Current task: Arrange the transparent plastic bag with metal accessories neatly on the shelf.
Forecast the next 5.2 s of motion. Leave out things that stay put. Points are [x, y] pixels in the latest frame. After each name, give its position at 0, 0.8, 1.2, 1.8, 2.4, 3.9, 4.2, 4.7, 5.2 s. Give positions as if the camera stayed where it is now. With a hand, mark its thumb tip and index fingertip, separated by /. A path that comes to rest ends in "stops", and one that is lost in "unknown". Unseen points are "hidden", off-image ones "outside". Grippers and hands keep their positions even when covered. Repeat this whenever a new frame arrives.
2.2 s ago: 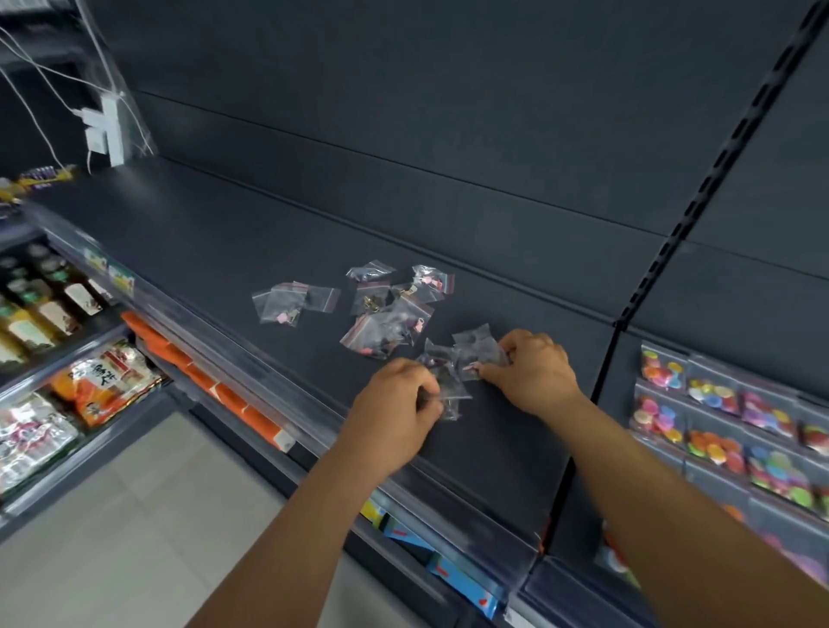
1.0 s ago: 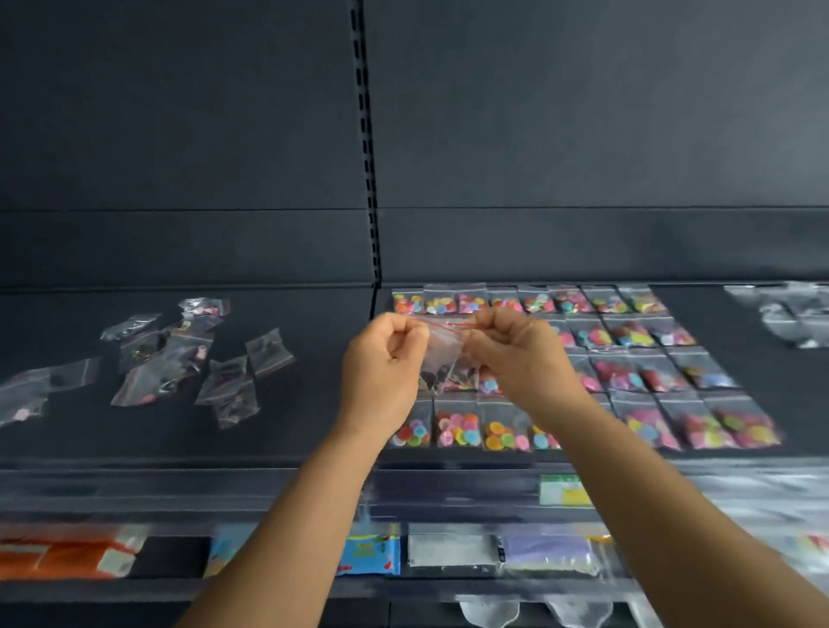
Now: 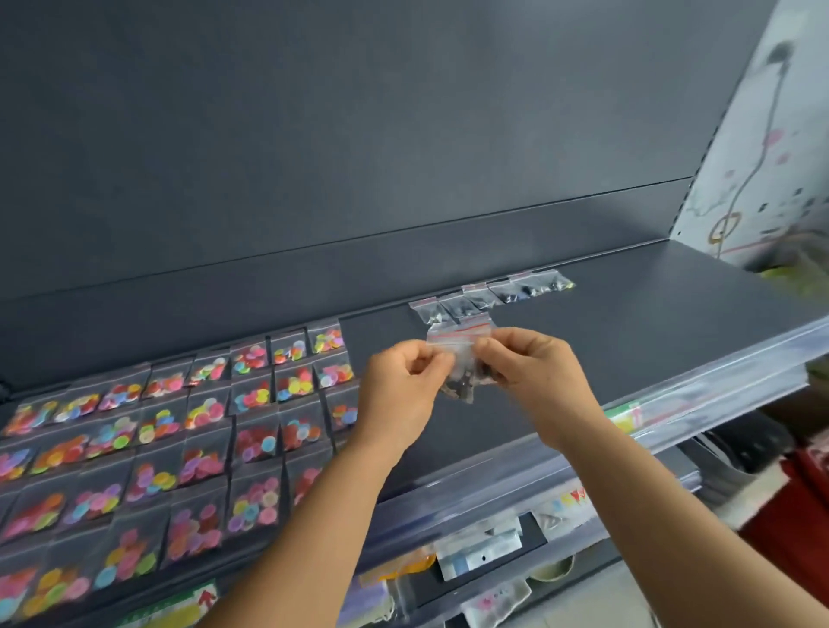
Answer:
clear zip bag of metal accessories: [456, 368] [497, 314] [509, 317] [507, 313] [509, 313] hidden hidden hidden hidden
clear zip bag of metal accessories: [471, 361] [533, 305] [533, 310] [534, 311] [532, 311] hidden hidden hidden hidden
left hand: [448, 353]/[454, 359] [490, 302]/[492, 314] [501, 303]/[492, 295] [519, 331]/[519, 329] [519, 323]/[519, 313] outside outside outside outside
right hand: [474, 342]/[469, 355] [546, 299]/[546, 310] [545, 299]/[541, 301] [537, 312]/[529, 315] [536, 312]/[530, 315] outside outside outside outside

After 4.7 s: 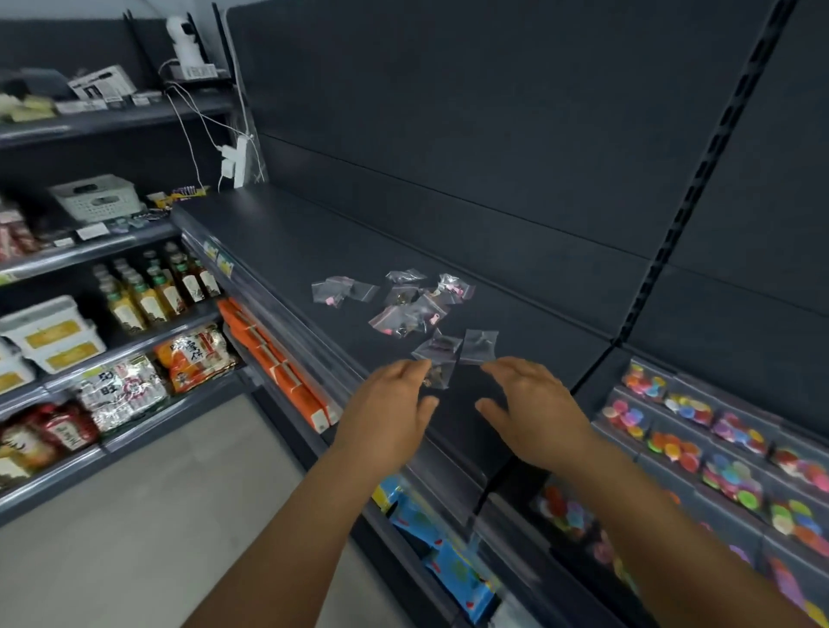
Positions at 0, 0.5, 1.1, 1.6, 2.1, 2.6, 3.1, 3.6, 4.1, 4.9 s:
clear zip bag of metal accessories: [438, 347] [438, 347] [441, 332] [572, 369] outside hidden hidden hidden hidden hidden
clear zip bag of metal accessories: [479, 346] [477, 345] [487, 340] [623, 353] outside hidden hidden hidden hidden hidden
left hand: [436, 387]/[430, 345] [441, 345]/[417, 342] [441, 321]/[453, 313] [583, 343]/[586, 352] outside unknown
right hand: [476, 397]/[482, 356] [473, 342]/[498, 314] [492, 341]/[494, 323] [636, 374]/[634, 373] outside unknown

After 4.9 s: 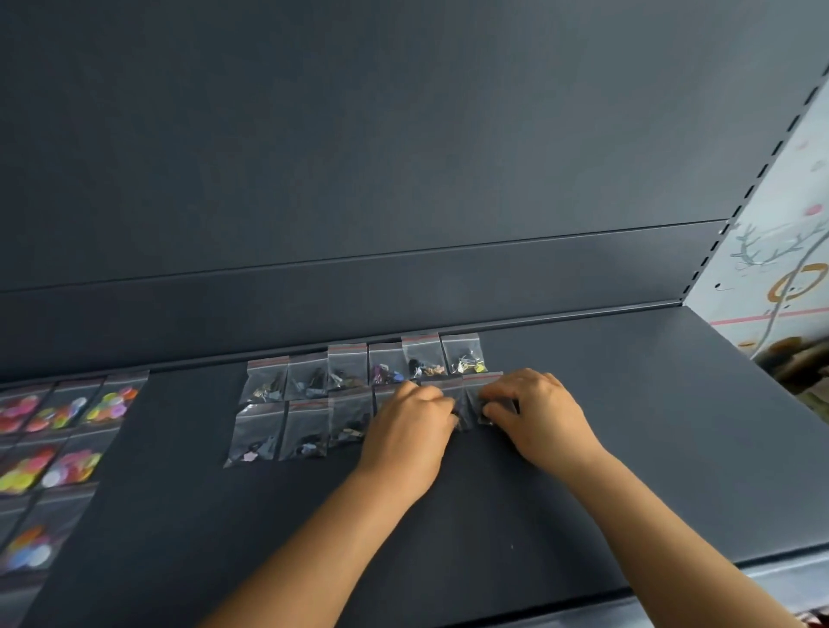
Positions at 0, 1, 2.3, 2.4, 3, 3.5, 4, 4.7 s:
clear zip bag of metal accessories: [451, 403] [434, 408] stops
left hand: [455, 406]/[452, 403] [386, 435]/[368, 381] outside outside outside outside outside outside
right hand: [489, 401]/[479, 396] [398, 428]/[398, 380] outside outside outside outside outside outside

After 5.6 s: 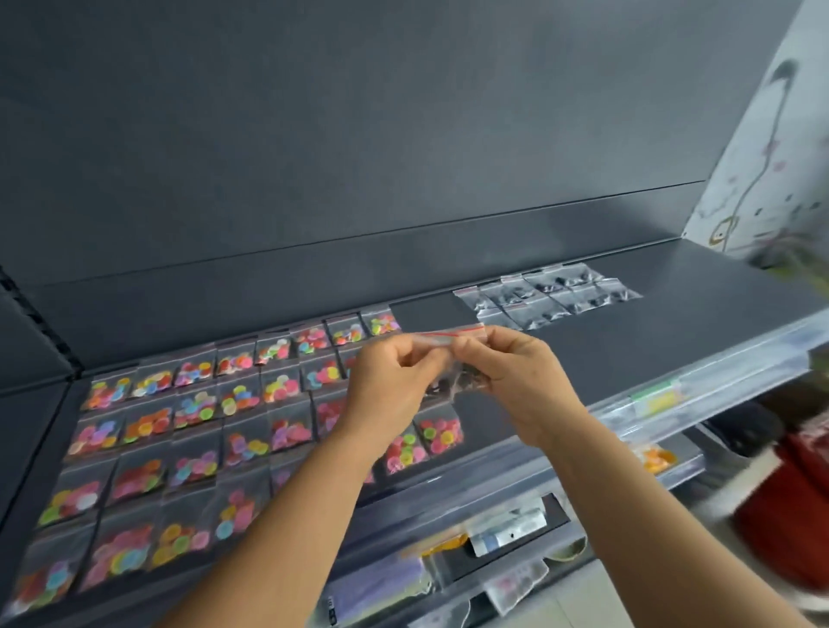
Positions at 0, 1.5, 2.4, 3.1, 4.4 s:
clear zip bag of metal accessories: [438, 365] [527, 346] stops
clear zip bag of metal accessories: [464, 360] [553, 345] stops
left hand: [450, 344]/[455, 347] [522, 332]/[507, 308] [541, 347]/[524, 337] [386, 441]/[337, 402] outside
right hand: [450, 340]/[445, 350] [566, 332]/[550, 317] [556, 343]/[546, 339] [400, 434]/[369, 381] outside

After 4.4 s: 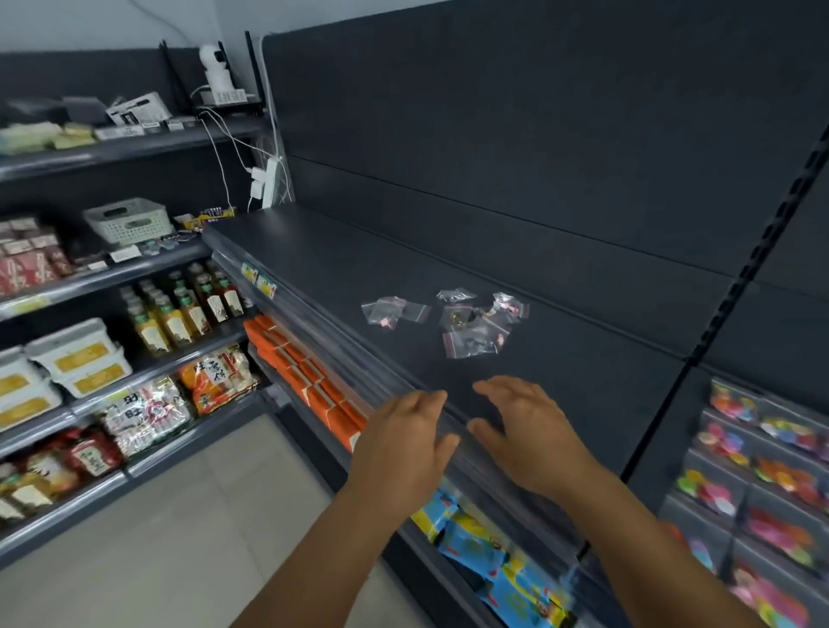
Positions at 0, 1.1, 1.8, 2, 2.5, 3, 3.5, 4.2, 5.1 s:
clear zip bag of metal accessories: [464, 343] [465, 324] [570, 390] [656, 432] outside hidden hidden hidden hidden
clear zip bag of metal accessories: [487, 335] [496, 334] [587, 397] [694, 447] outside hidden hidden hidden hidden
left hand: [460, 421]/[447, 370] [459, 324]/[457, 328] [574, 366]/[578, 374] [681, 431]/[691, 428] outside unknown
right hand: [467, 417]/[473, 374] [506, 334]/[507, 323] [580, 394]/[591, 364] [670, 440]/[714, 409] outside unknown

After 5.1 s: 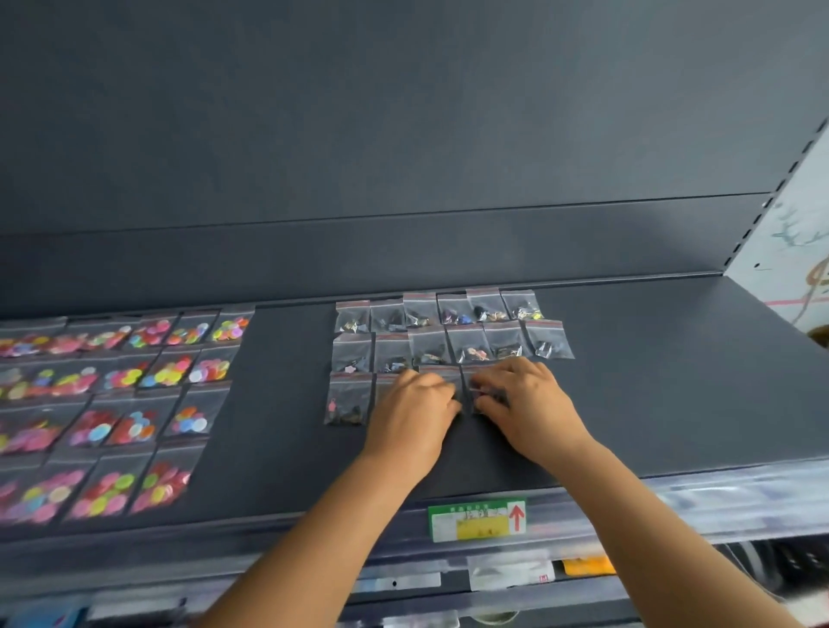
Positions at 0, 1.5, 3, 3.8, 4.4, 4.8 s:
clear zip bag of metal accessories: [443, 385] hidden hidden hidden hidden outside
clear zip bag of metal accessories: [483, 388] hidden hidden hidden hidden outside
left hand: [458, 392]/[453, 389] outside outside outside outside outside
right hand: [478, 395]/[471, 379] outside outside outside outside outside

